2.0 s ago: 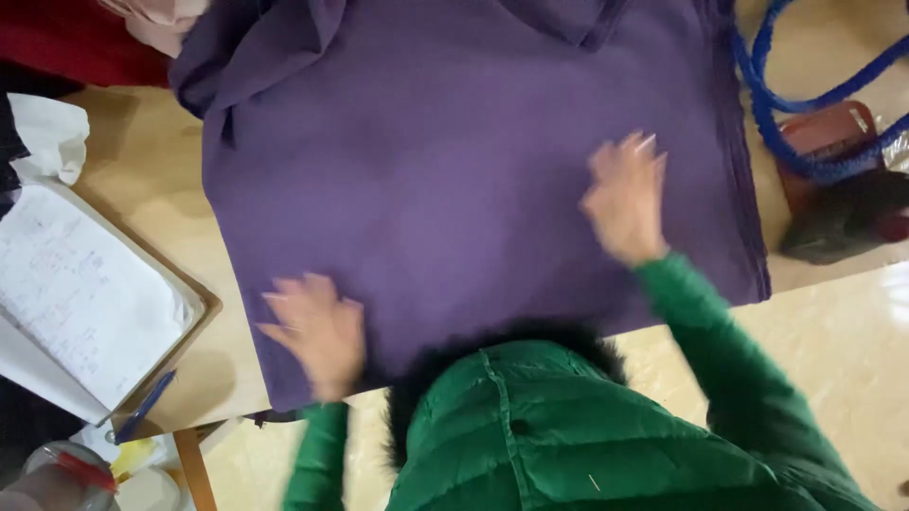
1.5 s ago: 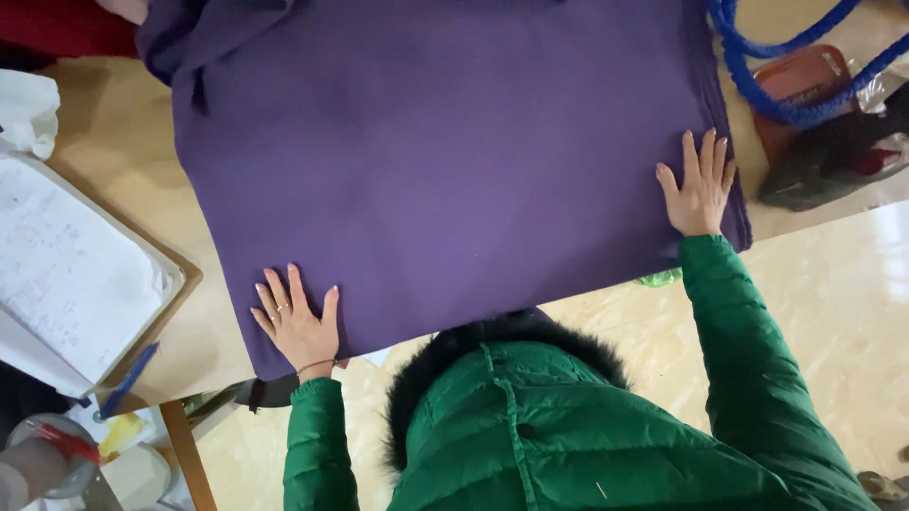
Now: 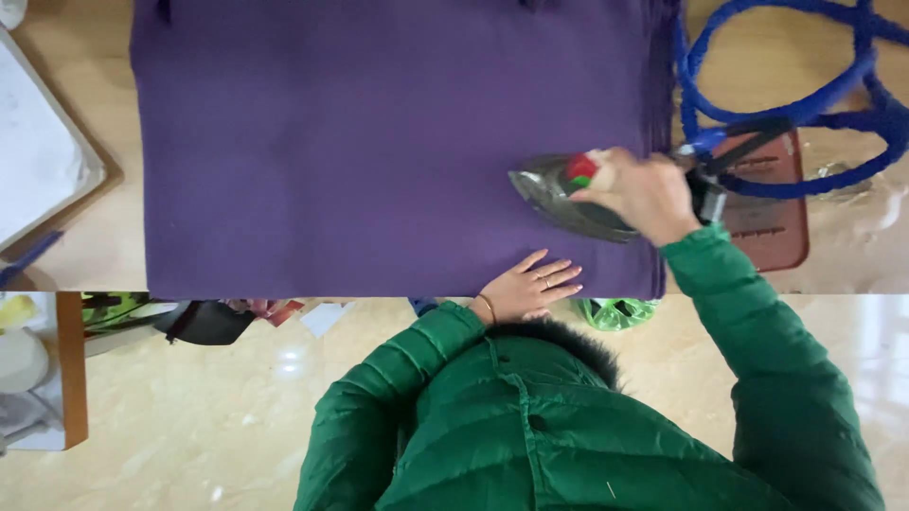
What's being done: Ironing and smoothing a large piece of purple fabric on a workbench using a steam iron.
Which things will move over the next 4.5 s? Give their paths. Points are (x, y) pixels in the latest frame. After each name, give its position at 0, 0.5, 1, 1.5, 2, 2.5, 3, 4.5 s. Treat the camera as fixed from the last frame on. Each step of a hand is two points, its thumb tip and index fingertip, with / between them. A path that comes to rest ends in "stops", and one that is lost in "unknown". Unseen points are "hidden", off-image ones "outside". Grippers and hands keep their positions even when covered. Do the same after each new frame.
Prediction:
steam iron with blue hose: (614, 193) (614, 82) (587, 179) (615, 84) (571, 175) (464, 111) (435, 168) (375, 115)
left hand: (546, 314)/(580, 286) (544, 291)/(583, 285) (548, 311)/(582, 285) (543, 296)/(577, 278) (525, 299)/(540, 287) (495, 287)/(500, 257) (490, 306)/(496, 276) (482, 312)/(500, 280)
right hand: (576, 199)/(602, 156) (572, 39)/(598, 2) (536, 182)/(584, 156) (560, 47)/(609, 33) (524, 182)/(564, 155) (409, 104)/(449, 74) (388, 170)/(432, 144) (323, 93)/(373, 69)

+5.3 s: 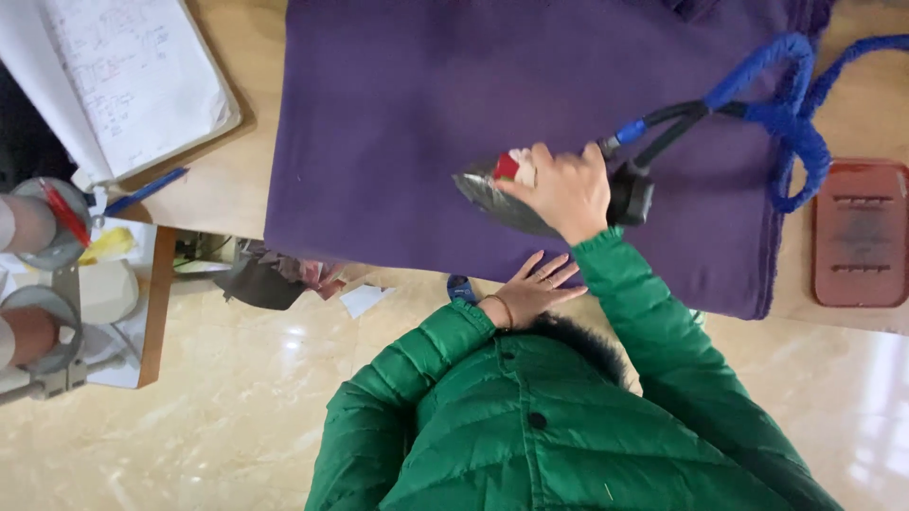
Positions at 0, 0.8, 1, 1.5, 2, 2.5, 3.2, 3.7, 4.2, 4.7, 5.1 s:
steam iron with blue hose: (551, 190) (583, 91) (583, 166) (643, 151) (664, 95) (689, 250) (740, 100) (682, 184) (641, 80) (653, 183) (571, 216)
left hand: (561, 309)/(583, 289) (560, 317)/(574, 292) (578, 328)/(588, 295) (608, 305)/(627, 285) (594, 265)/(600, 219) (537, 200)/(515, 165) (531, 194)/(508, 159) (521, 181)/(503, 146) (491, 217)/(460, 186) (397, 187)/(359, 161) (332, 196)/(293, 177)
right hand: (492, 186)/(541, 168) (528, 65)/(570, 43) (524, 155)/(569, 133) (588, 128)/(636, 113) (615, 64)/(659, 45) (635, 253)/(684, 239) (697, 61)/(744, 57) (622, 168)/(668, 155) (588, 55)/(614, 30) (606, 169)/(651, 152) (516, 222)/(556, 198)

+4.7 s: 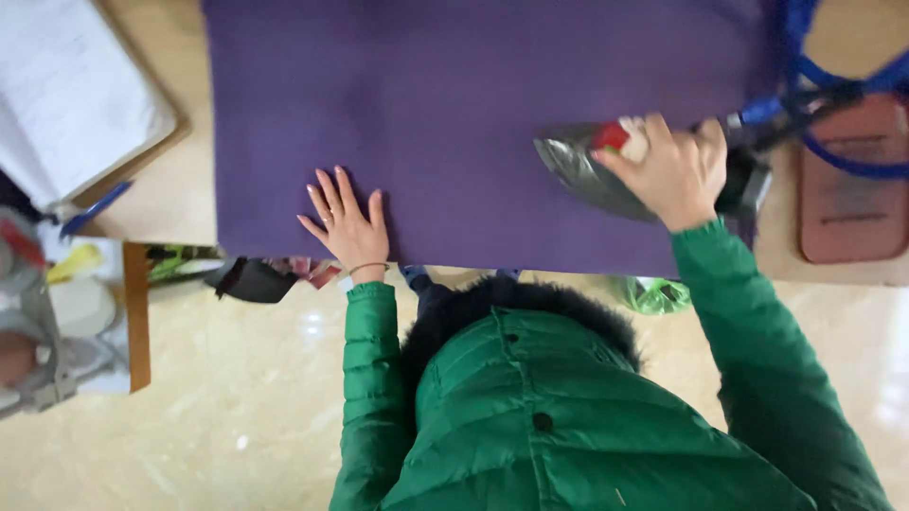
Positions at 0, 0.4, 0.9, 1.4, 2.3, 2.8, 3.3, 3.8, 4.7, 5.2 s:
steam iron with blue hose: (649, 170) (550, 218) (485, 90) (450, 156) (402, 133) (413, 141) (413, 87) (414, 36) (422, 132) (429, 84)
left hand: (380, 191)/(339, 168) (319, 204)/(279, 189) (340, 218)/(301, 208) (345, 255)/(339, 250) (333, 251)/(340, 251) (330, 245)/(336, 252) (325, 243)/(332, 254) (327, 241)/(334, 251) (357, 218)/(341, 211) (370, 226)/(356, 216)
right hand: (596, 159)/(647, 135) (494, 226)/(534, 199) (421, 72)/(466, 56) (388, 170)/(426, 145) (337, 140)/(381, 110) (350, 148)/(394, 114) unknown

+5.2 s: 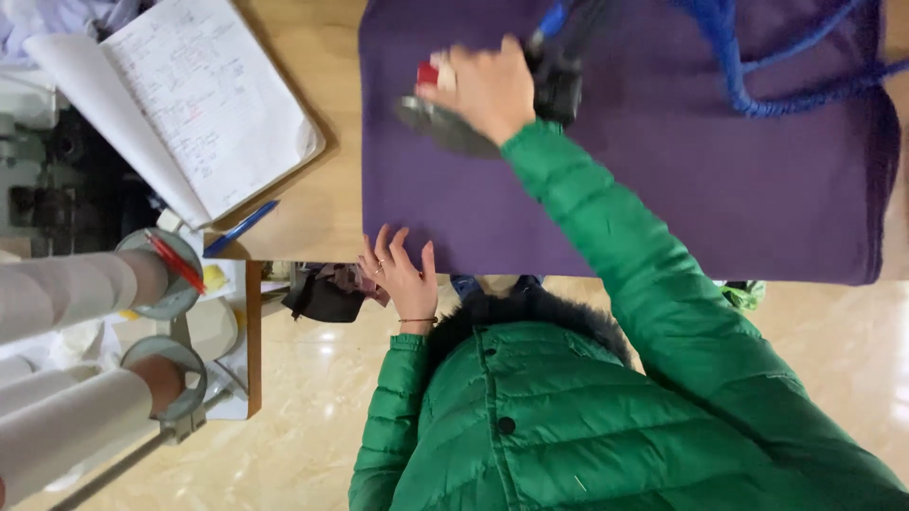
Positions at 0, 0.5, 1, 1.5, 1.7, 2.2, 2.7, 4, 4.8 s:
steam iron with blue hose: (487, 102) (543, 193) (526, 82) (586, 245) (609, 191) (616, 104) (600, 151) (591, 109) (593, 109)
left hand: (427, 243)/(409, 234) (446, 216)/(421, 193) (451, 235)/(419, 207) (467, 223)/(440, 189) (473, 227)/(447, 188) (472, 233)/(445, 196) (471, 226)/(441, 193) (441, 231)/(442, 223) (444, 236)/(448, 231)
right hand: (416, 93)/(452, 66) (474, 186)/(524, 172) (460, 64)/(513, 44) (528, 253)/(570, 231) (549, 188)/(597, 170) (556, 88)/(597, 70) (538, 140)/(587, 120) (533, 80)/(588, 76) (531, 79)/(590, 73)

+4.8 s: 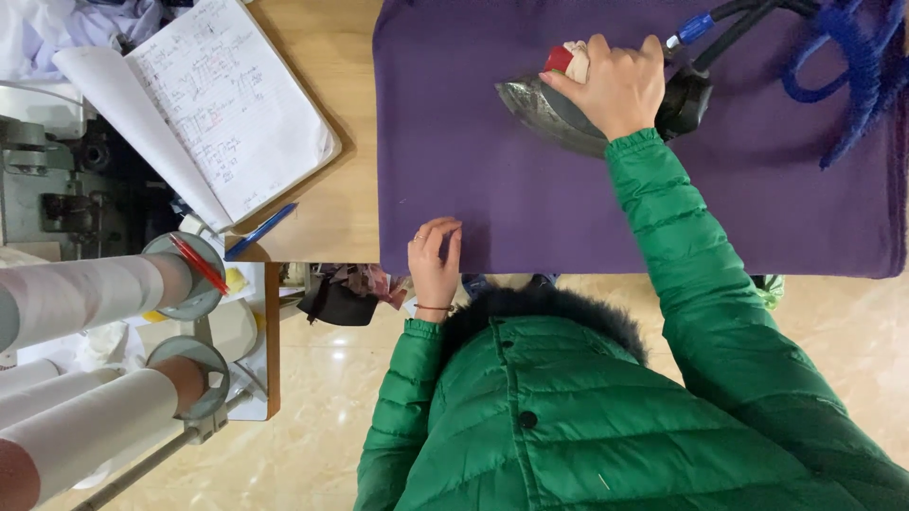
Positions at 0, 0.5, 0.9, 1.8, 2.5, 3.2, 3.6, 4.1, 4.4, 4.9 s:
steam iron with blue hose: (602, 101) (603, 101) (602, 100) (610, 92) (531, 225) (483, 124) (518, 229) (493, 66) (500, 94) (610, 230)
left hand: (455, 232)/(460, 226) (457, 233)/(462, 228) (459, 233)/(465, 228) (479, 244)/(473, 226) (433, 218)/(437, 206) (422, 240)/(418, 229) (430, 223)/(425, 210) (461, 237)/(445, 217) (451, 230)/(431, 211) (496, 216)/(473, 184)
right hand: (540, 73)/(598, 65) (540, 73)/(598, 66) (543, 70)/(587, 54) (553, 57)/(608, 48) (474, 242)/(515, 214) (414, 119)/(457, 95) (457, 250)/(504, 224) (424, 53)/(471, 27) (438, 89)/(476, 60) (553, 239)/(577, 203)

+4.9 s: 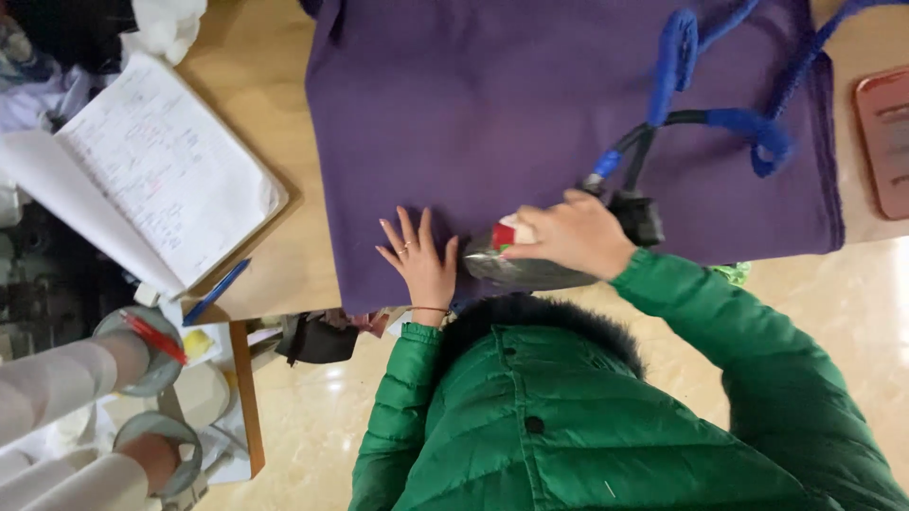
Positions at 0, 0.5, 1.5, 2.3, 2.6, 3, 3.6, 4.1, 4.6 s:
steam iron with blue hose: (560, 244) (655, 195) (634, 185) (637, 200) (651, 200) (630, 88) (646, 217) (673, 75) (707, 221)
left hand: (454, 240)/(426, 213) (499, 230)/(468, 196) (508, 208)/(472, 189) (520, 218)/(491, 197) (517, 243)/(488, 221) (513, 272)/(489, 251) (515, 259)/(497, 237) (550, 256)/(528, 234) (563, 237)/(542, 210)
right hand: (507, 260)/(526, 222) (608, 202)/(642, 175) (577, 209)/(607, 178) (580, 220)/(607, 184) (593, 217)/(628, 184) (573, 68)/(604, 41) (584, 228)/(636, 204) (615, 70)/(657, 41) (649, 245)/(682, 210)

